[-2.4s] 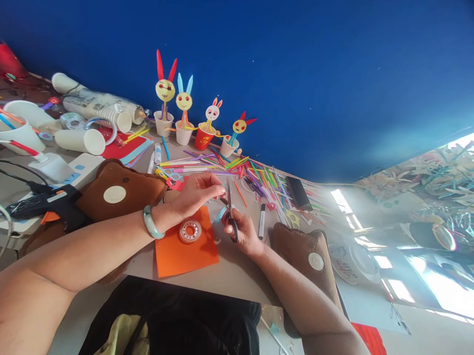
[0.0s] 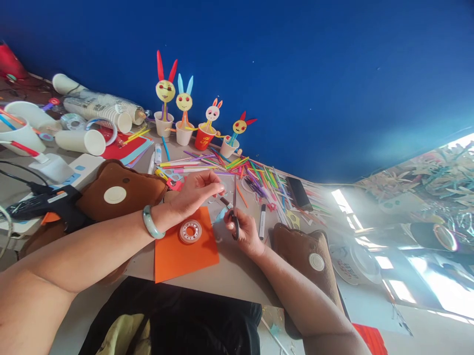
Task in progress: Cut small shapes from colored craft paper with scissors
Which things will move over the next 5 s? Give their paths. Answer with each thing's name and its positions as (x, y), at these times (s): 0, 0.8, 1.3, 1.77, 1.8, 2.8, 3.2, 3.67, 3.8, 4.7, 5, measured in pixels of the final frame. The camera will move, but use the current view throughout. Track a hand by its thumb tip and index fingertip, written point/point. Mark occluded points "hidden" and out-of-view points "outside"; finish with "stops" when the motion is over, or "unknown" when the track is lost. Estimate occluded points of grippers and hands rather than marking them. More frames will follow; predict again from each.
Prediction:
black-handled scissors: (235, 209) (247, 198) (245, 199) (251, 199) (250, 199) (240, 202) (230, 207) (229, 208) (229, 208) (229, 208) (242, 201)
small pale blue paper piece: (224, 190) (228, 205) (228, 208) (231, 206) (230, 206) (228, 198) (224, 191) (223, 191) (224, 191) (224, 191) (227, 199)
left hand: (225, 185)/(219, 190) (228, 207)/(226, 207) (227, 212)/(226, 211) (233, 198)/(228, 209) (234, 202)/(228, 210) (229, 196)/(227, 196) (223, 188)/(220, 191) (221, 190)/(219, 191) (222, 191)/(220, 191) (224, 190)/(222, 191) (227, 199)/(225, 197)
right hand: (225, 222)/(228, 226) (229, 209)/(232, 212) (227, 212)/(233, 215) (234, 208)/(234, 212) (234, 208)/(234, 212) (224, 214)/(233, 219) (219, 222)/(230, 226) (223, 223)/(229, 227) (222, 223)/(228, 228) (221, 222)/(229, 227) (229, 212)/(232, 219)

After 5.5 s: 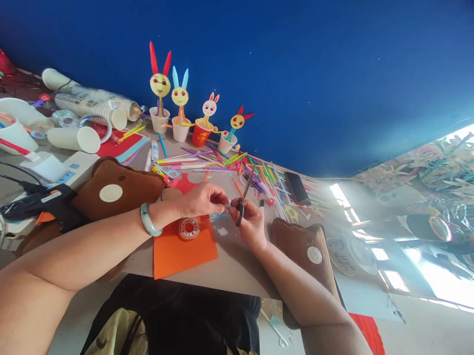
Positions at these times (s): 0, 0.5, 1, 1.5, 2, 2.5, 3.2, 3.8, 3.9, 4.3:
black-handled scissors: (244, 197) (246, 197) (229, 203) stops
small pale blue paper piece: (227, 205) (230, 203) (224, 193) (222, 188) stops
left hand: (227, 210)/(225, 207) (231, 208)/(228, 206) (225, 192)/(223, 192) (222, 188)/(219, 187) stops
right hand: (227, 209)/(234, 213) (229, 209)/(234, 213) (221, 217)/(230, 219) (222, 219)/(229, 222) (222, 218)/(228, 223) (221, 218)/(229, 223) (220, 218)/(231, 222) (219, 216)/(233, 221) (218, 216)/(234, 220) (217, 213)/(234, 219)

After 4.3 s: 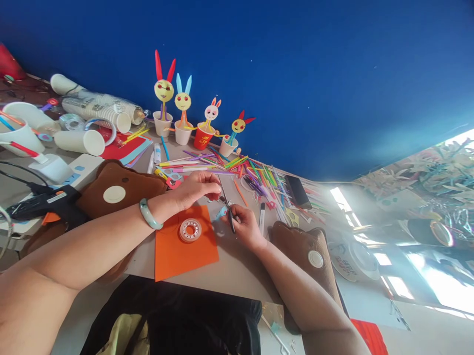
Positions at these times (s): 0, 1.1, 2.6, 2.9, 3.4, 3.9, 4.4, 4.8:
small pale blue paper piece: (221, 190) (224, 207) stops
left hand: (221, 190)/(218, 190) (219, 207)/(221, 208) stops
right hand: (218, 215)/(235, 222) (222, 212)/(234, 221) (225, 213)/(232, 219) (224, 212)/(231, 219) (225, 213)/(232, 219) (225, 212)/(231, 219) (226, 209)/(233, 217) (226, 209)/(227, 213)

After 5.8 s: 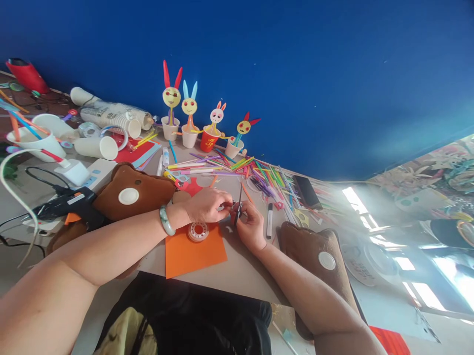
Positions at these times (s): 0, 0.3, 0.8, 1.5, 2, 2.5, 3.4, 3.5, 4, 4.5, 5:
black-handled scissors: (240, 202) (242, 200) (245, 200) (244, 200) (243, 199) (243, 199) (241, 199) (242, 199) (245, 203) (249, 200) (242, 204)
small pale blue paper piece: (232, 204) (232, 203) (233, 203) (232, 204) (232, 203) (233, 203) (232, 204) (232, 204) (231, 203) (229, 189) (226, 187)
left hand: (227, 208)/(227, 209) (227, 208)/(226, 209) (227, 207)/(226, 208) (226, 208)/(226, 208) (226, 208)/(226, 208) (226, 207)/(226, 208) (226, 207)/(226, 208) (226, 207)/(226, 208) (229, 205)/(229, 207) (230, 190)/(227, 192) (227, 185)/(223, 186)

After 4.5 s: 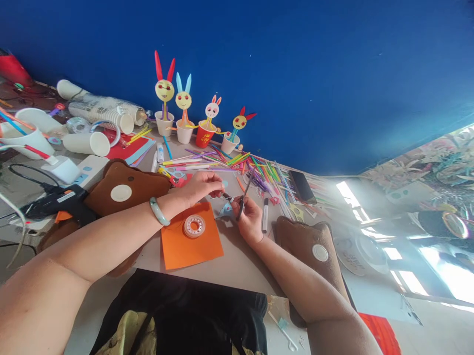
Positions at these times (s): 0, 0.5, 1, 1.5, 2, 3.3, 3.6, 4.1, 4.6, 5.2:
black-handled scissors: (245, 196) (238, 200) (233, 203) (234, 205) (233, 204) (254, 190) (249, 189) (246, 186) (235, 192) (237, 214)
small pale blue paper piece: (224, 185) (222, 183) (220, 181) (220, 184) (219, 187) (231, 212) (229, 208) (226, 205) (219, 199) (217, 200)
left hand: (226, 187)/(222, 188) (222, 181)/(219, 182) (219, 182)/(215, 177) (218, 189)/(216, 183) (216, 191)/(214, 186) (229, 207)/(227, 209) (227, 208)/(226, 209) (227, 200)/(224, 203) (220, 200)/(217, 202) (216, 202)/(211, 200)
right hand: (232, 202)/(237, 210) (227, 205)/(238, 213) (225, 213)/(240, 216) (230, 217)/(243, 220) (229, 218)/(243, 221) (234, 206)/(239, 212) (232, 204)/(238, 212) (230, 201)/(234, 209) (226, 203)/(232, 212) (234, 231)/(246, 226)

